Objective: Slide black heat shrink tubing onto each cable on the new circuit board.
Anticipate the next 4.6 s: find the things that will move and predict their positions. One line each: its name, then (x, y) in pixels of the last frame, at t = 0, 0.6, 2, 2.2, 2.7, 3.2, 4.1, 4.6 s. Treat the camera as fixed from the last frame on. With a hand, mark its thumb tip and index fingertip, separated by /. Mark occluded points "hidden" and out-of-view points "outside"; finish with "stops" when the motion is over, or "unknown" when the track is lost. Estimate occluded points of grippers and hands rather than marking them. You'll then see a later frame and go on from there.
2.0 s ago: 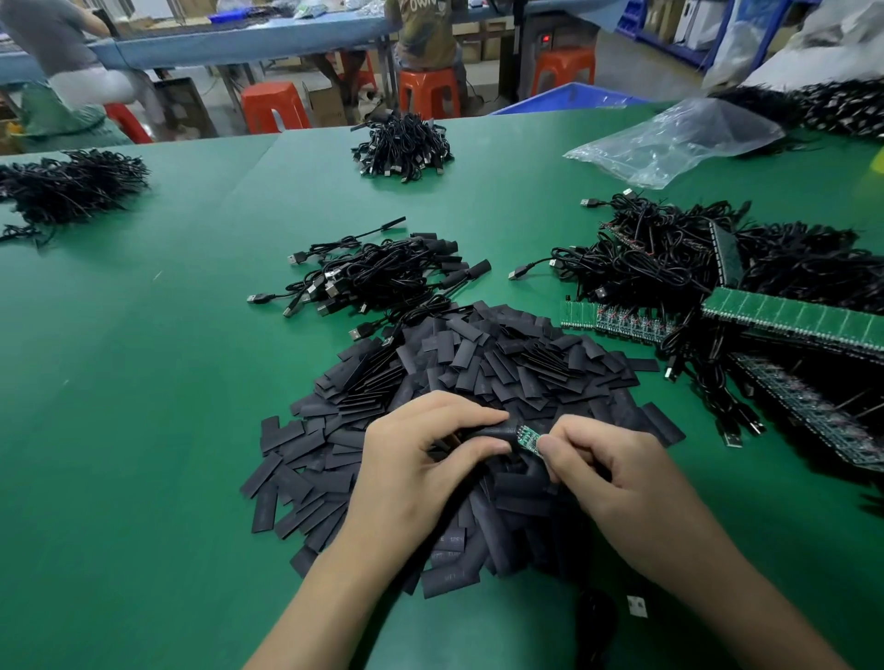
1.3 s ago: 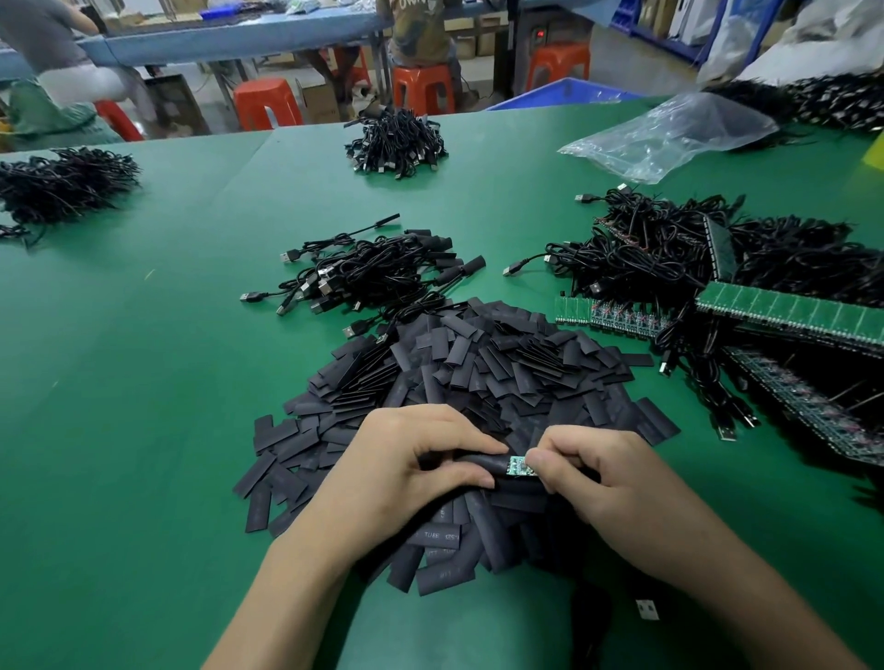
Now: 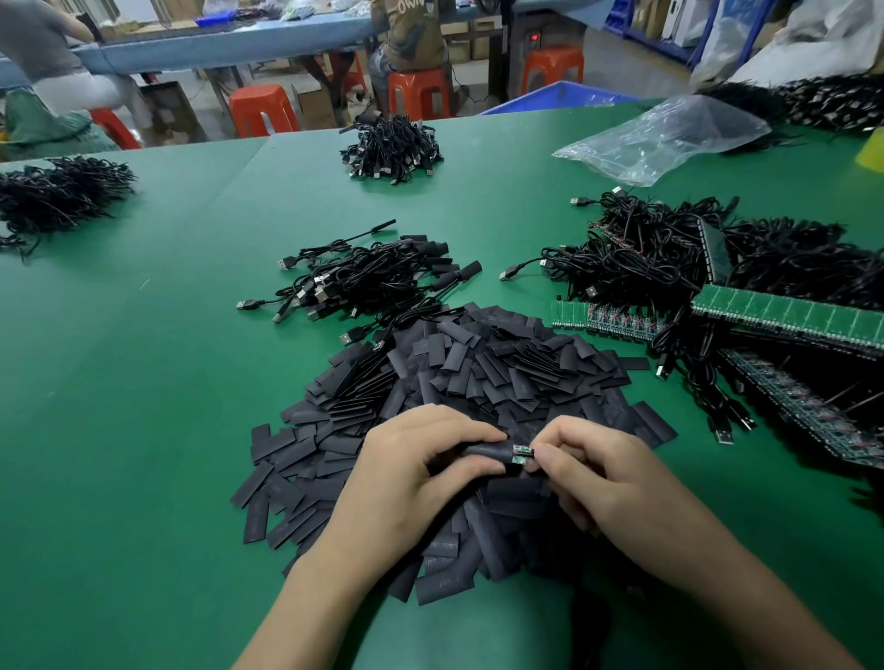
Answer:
black USB cable with small green circuit board: (524, 455) (523, 459) (571, 452) (571, 452) (552, 453) (528, 433) (365, 237) (358, 252)
black heat shrink tube: (490, 452) (494, 456) (497, 425) (497, 424) (491, 410) (464, 383) (407, 174) hidden
left hand: (500, 456)/(498, 436) (509, 458)/(510, 440) (505, 440)/(478, 394) (510, 438)/(479, 392) (509, 440)/(478, 378) (485, 414)/(441, 346) (356, 248)/(350, 246) (322, 270)/(314, 237)
right hand: (534, 454)/(537, 478) (527, 455)/(531, 479) (530, 440)/(532, 468) (529, 437)/(531, 468) (521, 450)/(517, 452) (523, 457)/(516, 445) (599, 395)/(586, 369) (609, 384)/(589, 373)

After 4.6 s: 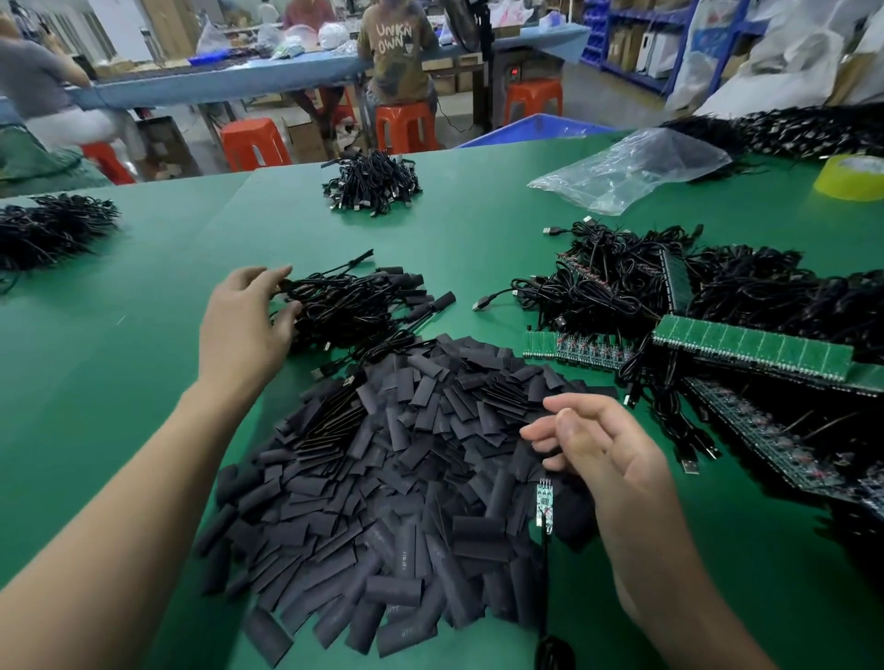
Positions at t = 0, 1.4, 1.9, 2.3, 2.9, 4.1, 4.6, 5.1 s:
black USB cable with small green circuit board: (544, 508) (479, 467) (473, 464) (470, 470) (479, 468) (460, 523) (456, 514) (462, 521)
left hand: (293, 306)/(285, 274) (478, 452)/(464, 440) (437, 540)/(391, 502) (434, 528)/(422, 495) (476, 526)/(455, 482) (445, 526)/(444, 491) (431, 518)/(431, 489) (447, 525)/(446, 501)
right hand: (562, 421)/(544, 410) (477, 487)/(466, 499) (487, 482)/(485, 511) (468, 504)/(483, 514) (462, 492)/(467, 527) (456, 522)/(489, 553) (465, 511)/(465, 543) (461, 519)/(463, 547)

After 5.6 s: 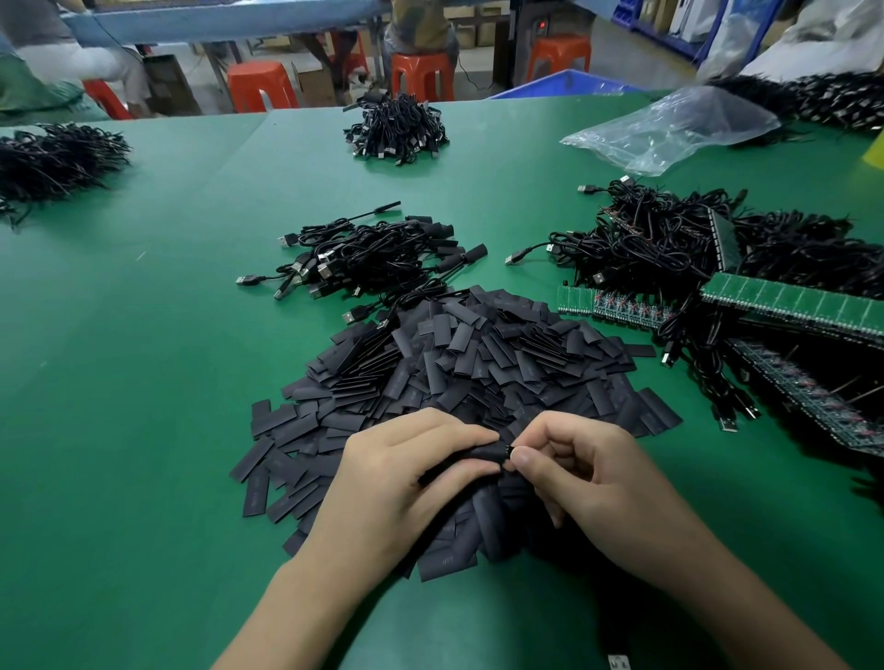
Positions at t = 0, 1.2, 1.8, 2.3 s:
black USB cable with small green circuit board: (510, 452) (516, 450) (516, 448) (598, 425)
black heat shrink tube: (483, 452) (488, 424) (492, 421) (620, 323)
left hand: (488, 455)/(484, 432) (475, 434)/(463, 400) (475, 414)/(472, 396) (582, 491)/(567, 415)
right hand: (513, 455)/(520, 479) (514, 445)/(517, 476) (513, 444)/(516, 475) (619, 376)/(591, 370)

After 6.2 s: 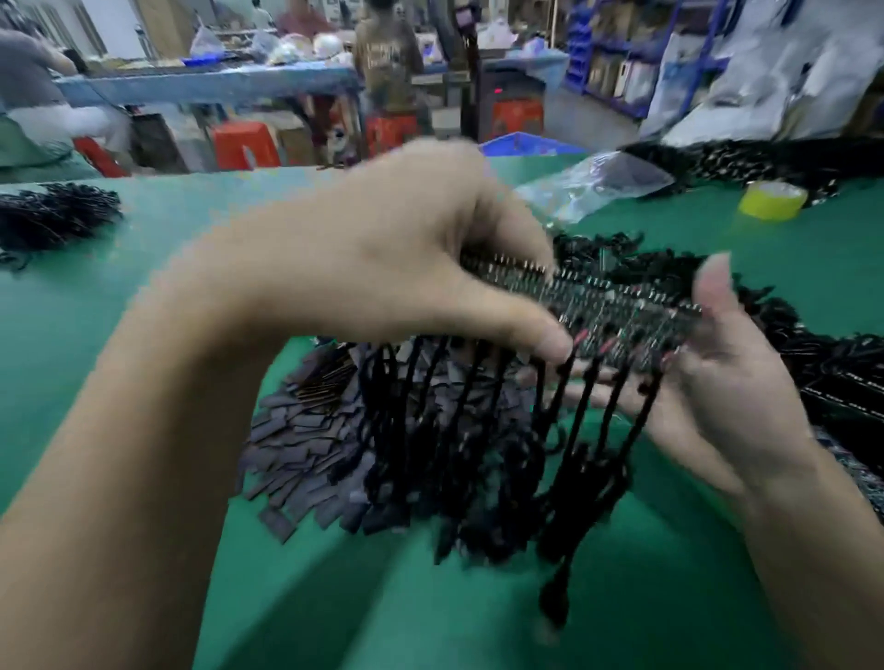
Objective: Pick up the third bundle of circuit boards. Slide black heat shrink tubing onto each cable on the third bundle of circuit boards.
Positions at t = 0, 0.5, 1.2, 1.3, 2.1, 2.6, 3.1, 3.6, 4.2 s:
green circuit board strip with black cables: (573, 315) (445, 433) (442, 413) (440, 411) (439, 407) (461, 418) (442, 419) stops
black USB cable with small green circuit board: hidden hidden hidden hidden (392, 392) (378, 381) (410, 300) (436, 301) (441, 300)
left hand: (550, 403)/(490, 399) (432, 427)/(420, 429) (397, 405)/(402, 402) (395, 405)/(396, 400) (392, 397)/(394, 388) (381, 382)/(389, 377) (394, 299)/(399, 306) (405, 346)/(402, 349) (421, 341)/(427, 327)
right hand: (675, 276)/(631, 316) (449, 421)/(434, 438) (410, 396)/(415, 400) (406, 401)/(415, 405) (401, 396)/(411, 399) (415, 408)/(422, 411) (411, 316)/(405, 348) (444, 307)/(449, 345) (433, 319)/(451, 345)

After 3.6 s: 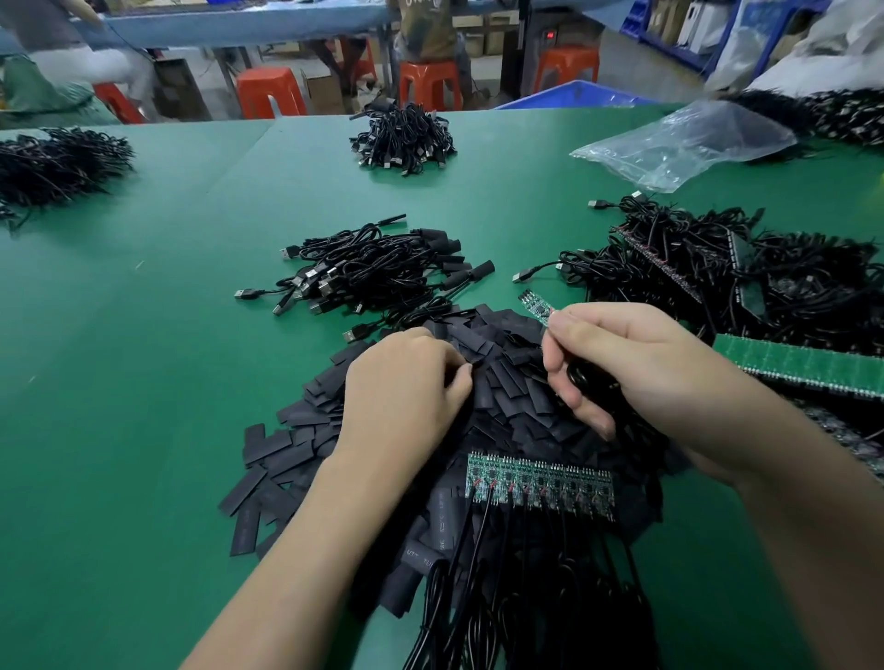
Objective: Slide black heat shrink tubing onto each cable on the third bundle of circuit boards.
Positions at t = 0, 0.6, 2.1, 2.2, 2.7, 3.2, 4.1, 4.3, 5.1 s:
black USB cable with small green circuit board: (539, 308) (550, 310) (555, 338) (551, 347) (552, 376) (548, 379) (545, 370) (552, 370) (547, 344)
black heat shrink tube: hidden (519, 359) (500, 325) (499, 336) (498, 371) (493, 376) (503, 363) (509, 364) (511, 340)
left hand: (471, 357)/(465, 359) (517, 371)/(524, 347) (502, 343)/(505, 311) (509, 350)/(507, 318) (510, 386)/(513, 352) (505, 394)/(511, 360) (512, 379)/(520, 347) (520, 374)/(523, 348) (511, 345)/(510, 316)
right hand: (549, 317)/(556, 376) (531, 335)/(570, 384) (568, 334)/(618, 408) (567, 343)/(619, 413) (559, 366)/(618, 430) (554, 364)/(611, 426) (541, 354)/(581, 423) (546, 347)/(552, 419) (550, 349)/(551, 397)

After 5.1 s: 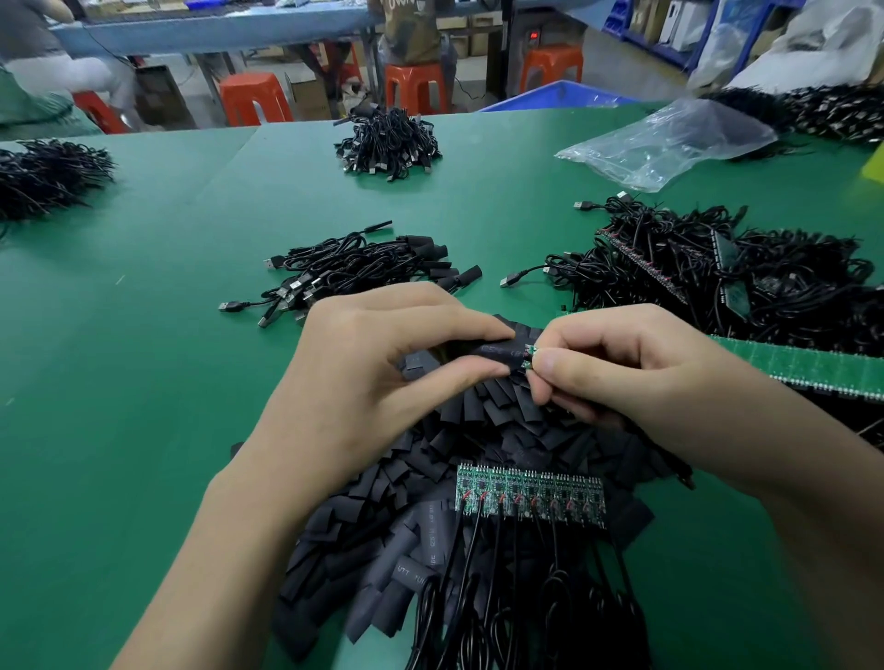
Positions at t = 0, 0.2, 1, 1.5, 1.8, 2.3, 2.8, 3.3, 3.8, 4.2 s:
black USB cable with small green circuit board: (530, 356) (531, 358) (530, 353) (577, 372) (583, 375) (573, 388) (553, 358) (400, 265) hidden hidden
black heat shrink tube: (495, 352) (496, 354) (492, 349) (499, 306) (507, 294) (505, 304) (527, 249) (438, 223) hidden hidden
left hand: (495, 358)/(493, 328) (499, 360)/(497, 332) (498, 356)/(492, 325) (490, 313)/(466, 259) (489, 301)/(470, 258) (472, 292)/(475, 275) (525, 333)/(512, 282) (393, 295)/(393, 276) (445, 325)/(438, 328) (487, 514)/(473, 449)
right hand: (533, 362)/(536, 409) (534, 361)/(537, 411) (526, 373)/(525, 404) (549, 330)/(527, 369) (547, 323)/(523, 361) (534, 328)/(514, 368) (536, 314)/(520, 325) (546, 310)/(530, 281) (573, 311)/(564, 313) (510, 452)/(507, 442)

